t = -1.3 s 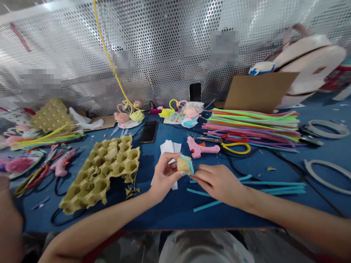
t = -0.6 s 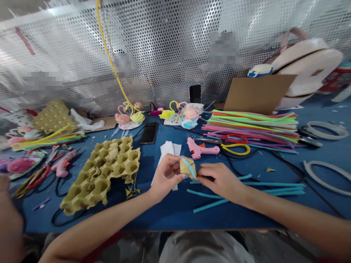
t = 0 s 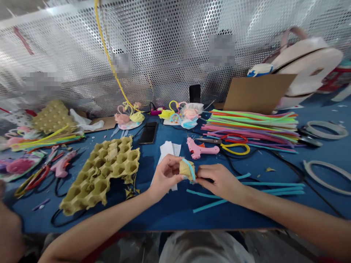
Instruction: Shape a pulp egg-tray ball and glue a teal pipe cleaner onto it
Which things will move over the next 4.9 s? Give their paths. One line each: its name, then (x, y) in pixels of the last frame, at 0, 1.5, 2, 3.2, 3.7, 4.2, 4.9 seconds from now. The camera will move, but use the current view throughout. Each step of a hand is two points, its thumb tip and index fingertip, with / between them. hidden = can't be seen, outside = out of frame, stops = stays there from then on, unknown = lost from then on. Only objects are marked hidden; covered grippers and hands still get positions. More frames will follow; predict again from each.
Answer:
tan pulp egg-tray ball: (186, 169) (187, 172) (188, 173) (182, 163) (180, 160) (180, 159) (178, 157)
teal pipe cleaner: (194, 176) (195, 178) (195, 181) (204, 150) (199, 148) (199, 146) (195, 147)
left hand: (186, 178)/(181, 163) (188, 181)/(183, 163) (184, 182)/(186, 164) (180, 168)/(181, 152) (179, 164)/(178, 151) (179, 165)/(179, 151) (177, 161)/(176, 149)
right hand: (194, 180)/(193, 184) (195, 187)/(198, 193) (196, 188)/(202, 194) (212, 153)/(207, 151) (200, 158)/(198, 155) (210, 153)/(199, 148) unknown

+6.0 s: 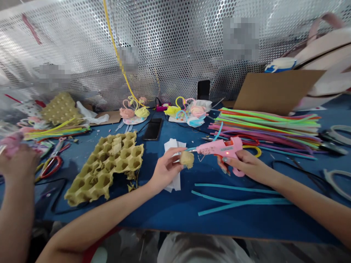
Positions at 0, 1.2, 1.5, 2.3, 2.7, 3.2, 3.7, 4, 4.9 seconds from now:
tan pulp egg-tray ball: (187, 159) (186, 158) (186, 158) (184, 156) (184, 155) stops
teal pipe cleaner: (211, 142) (210, 142) (209, 143) (206, 144) (204, 145) stops
left hand: (187, 165)/(187, 150) (186, 164)/(186, 150) (186, 164)/(185, 149) (183, 162)/(181, 148) (182, 160)/(180, 146) (181, 158)/(179, 145) (180, 157)/(178, 145) (179, 156)/(177, 145) (180, 159)/(178, 146)
right hand: (221, 159)/(224, 168) (221, 160)/(226, 171) (222, 160)/(226, 170) (223, 159)/(228, 170) (222, 159)/(230, 171) (222, 160)/(233, 172) (221, 162)/(230, 172) (220, 163)/(231, 174) (224, 160)/(230, 170)

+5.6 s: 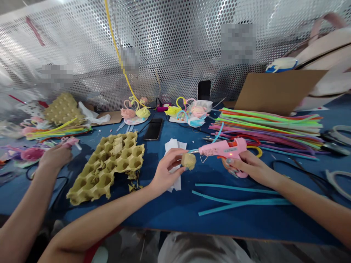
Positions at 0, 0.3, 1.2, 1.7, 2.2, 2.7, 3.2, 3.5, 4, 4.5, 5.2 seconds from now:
tan pulp egg-tray ball: (189, 161) (188, 160) (177, 149) (181, 152) (182, 154) (182, 155) stops
teal pipe cleaner: (212, 142) (212, 142) (195, 138) (200, 141) (194, 142) (195, 147) (194, 151) (194, 153) (193, 156) (193, 157) (193, 160)
pink hot glue gun: (227, 150) (227, 150) (208, 166) (204, 174) stops
left hand: (187, 167)/(188, 154) (187, 166)/(188, 153) (175, 154)/(172, 141) (178, 159)/(175, 144) (179, 160)/(177, 146) (181, 160)/(178, 147) stops
right hand: (225, 160)/(235, 171) (226, 159)/(234, 171) (219, 170)/(207, 161) (205, 148)/(198, 138) (198, 142)/(195, 142) (200, 151)/(197, 152) (200, 156)/(199, 157) (204, 158)/(202, 159) (203, 159)/(201, 160) (204, 163)/(200, 162) (202, 164)/(199, 164)

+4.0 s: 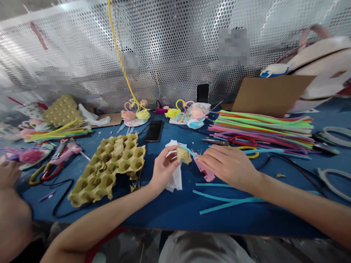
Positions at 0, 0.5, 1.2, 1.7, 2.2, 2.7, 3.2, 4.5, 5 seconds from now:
tan pulp egg-tray ball: (184, 156) (184, 156) (184, 156) (185, 157) (185, 158) (186, 159) (186, 160) (189, 163) (189, 162)
teal pipe cleaner: (194, 156) (194, 157) (194, 159) (193, 160) (194, 162) (194, 162) (195, 164) (196, 170) (197, 168)
left hand: (181, 160)/(178, 148) (181, 160)/(179, 148) (182, 161)/(179, 149) (182, 161)/(179, 149) (183, 163)/(181, 150) (183, 166)/(181, 150) (182, 166)/(180, 150) (185, 171)/(184, 154) (184, 172)/(179, 155)
right hand: (204, 159)/(201, 160) (204, 162)/(200, 162) (202, 163)/(200, 164) (201, 163)/(200, 165) (198, 165)/(200, 167) (197, 167)/(201, 170) (198, 168)/(198, 173) (197, 174)/(198, 179) (199, 169)/(200, 174)

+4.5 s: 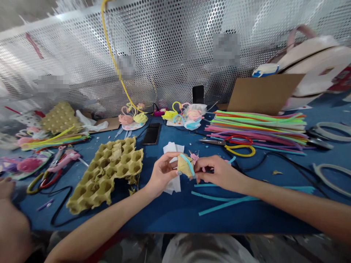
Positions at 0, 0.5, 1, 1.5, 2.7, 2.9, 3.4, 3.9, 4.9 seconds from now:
teal pipe cleaner: (192, 172) (193, 169) (193, 168) (193, 168) (193, 165) (193, 164) (192, 163) (190, 171) (189, 168)
left hand: (181, 173)/(180, 156) (180, 174)/(175, 157) (181, 173)/(176, 155) (181, 173)/(175, 157) (184, 174)/(179, 156) (184, 175)/(178, 158) (186, 175)/(181, 154) (190, 178)/(186, 163) (190, 177)/(182, 162)
right hand: (193, 176)/(195, 181) (196, 171)/(196, 175) (195, 170)/(196, 174) (195, 170)/(197, 174) (196, 166)/(197, 169) (196, 166)/(197, 168) (196, 166)/(197, 167) (196, 170)/(197, 172) (200, 166)/(195, 166)

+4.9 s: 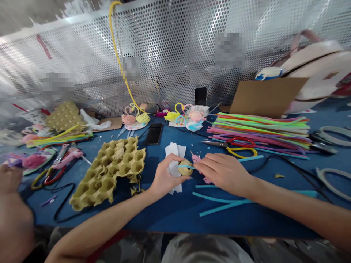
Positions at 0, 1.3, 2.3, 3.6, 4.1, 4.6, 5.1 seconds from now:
tan pulp egg-tray ball: (185, 168) (186, 168) (184, 168) (181, 164) (181, 163) (181, 164) (178, 160)
teal pipe cleaner: (191, 168) (191, 167) (183, 166) (191, 164) (191, 162) stops
left hand: (192, 177)/(184, 162) (192, 178)/(188, 160) (191, 179)/(185, 161) (188, 176)/(184, 157) (184, 171)/(182, 157) (184, 171)/(182, 157) (185, 168)/(180, 154)
right hand: (202, 166)/(197, 167) (199, 171)/(196, 169) (200, 173)/(189, 167) (205, 166)/(199, 164) (204, 164)/(198, 164) (203, 166)/(197, 165) (202, 160)/(198, 161)

